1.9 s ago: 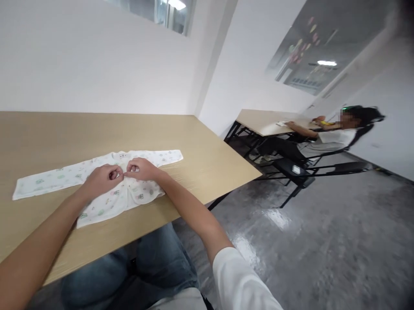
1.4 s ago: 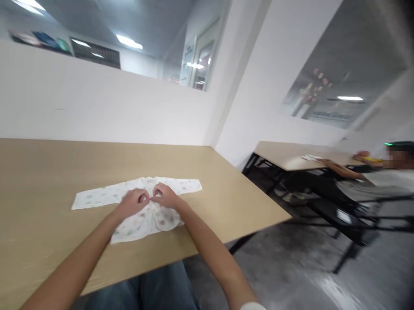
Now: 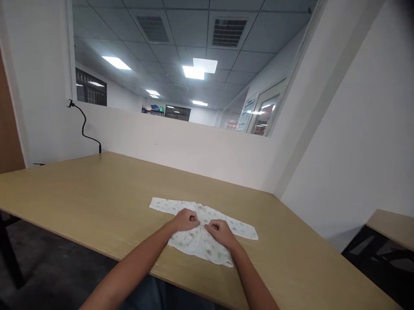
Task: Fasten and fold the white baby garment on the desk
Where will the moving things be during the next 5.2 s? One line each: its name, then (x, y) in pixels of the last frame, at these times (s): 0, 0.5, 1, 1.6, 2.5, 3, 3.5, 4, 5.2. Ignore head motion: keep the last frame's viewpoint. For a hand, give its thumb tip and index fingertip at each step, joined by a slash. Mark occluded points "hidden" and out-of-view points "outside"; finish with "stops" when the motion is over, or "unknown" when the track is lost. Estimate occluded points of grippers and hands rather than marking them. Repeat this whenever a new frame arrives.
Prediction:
right hand: (206, 225)/(213, 233) (206, 226)/(211, 233) (204, 231)/(206, 235) (202, 232)/(203, 231) stops

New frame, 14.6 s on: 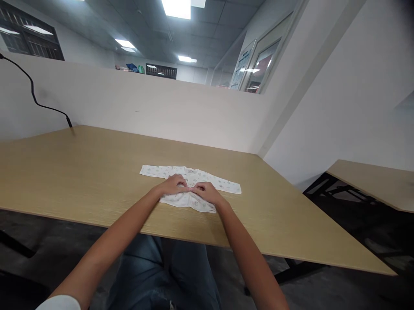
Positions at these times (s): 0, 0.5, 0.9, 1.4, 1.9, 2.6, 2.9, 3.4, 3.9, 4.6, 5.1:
white patterned baby shirt: (191, 189) (189, 187) (189, 189) (188, 189) (189, 184) (191, 172) (191, 172) (188, 185) stops
left hand: (191, 190)/(187, 190) (180, 177)/(180, 178) (157, 169)/(158, 167) (150, 169)/(152, 168) (150, 157)/(152, 157) (147, 156)/(147, 156) (146, 157)/(145, 158) (148, 171)/(146, 170) (147, 176)/(142, 176) (170, 177)/(172, 171) (157, 166)/(159, 164)
right hand: (191, 189)/(194, 194) (211, 179)/(210, 176) (223, 180)/(222, 178) (231, 182)/(228, 182) (234, 168)/(233, 168) (238, 168)/(238, 169) (244, 170)/(243, 171) (237, 178)/(237, 183) (235, 191)/(237, 191) (210, 182)/(209, 176) (231, 177)/(227, 176)

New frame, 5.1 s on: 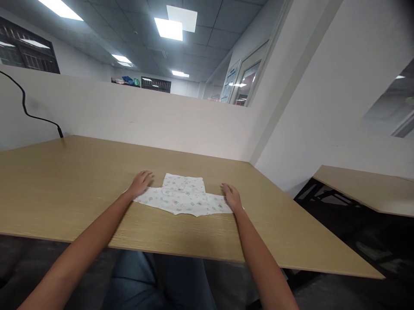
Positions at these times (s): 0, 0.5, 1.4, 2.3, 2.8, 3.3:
left hand: (151, 176)/(154, 175) (143, 186)/(137, 186) (138, 185)/(131, 184) (174, 182)/(175, 181) (168, 184)/(169, 185) (167, 182)/(162, 188)
right hand: (225, 186)/(221, 185) (230, 190)/(228, 192) (235, 199)/(233, 198) (235, 190)/(234, 191) (194, 181)/(192, 179) (210, 183)/(209, 190)

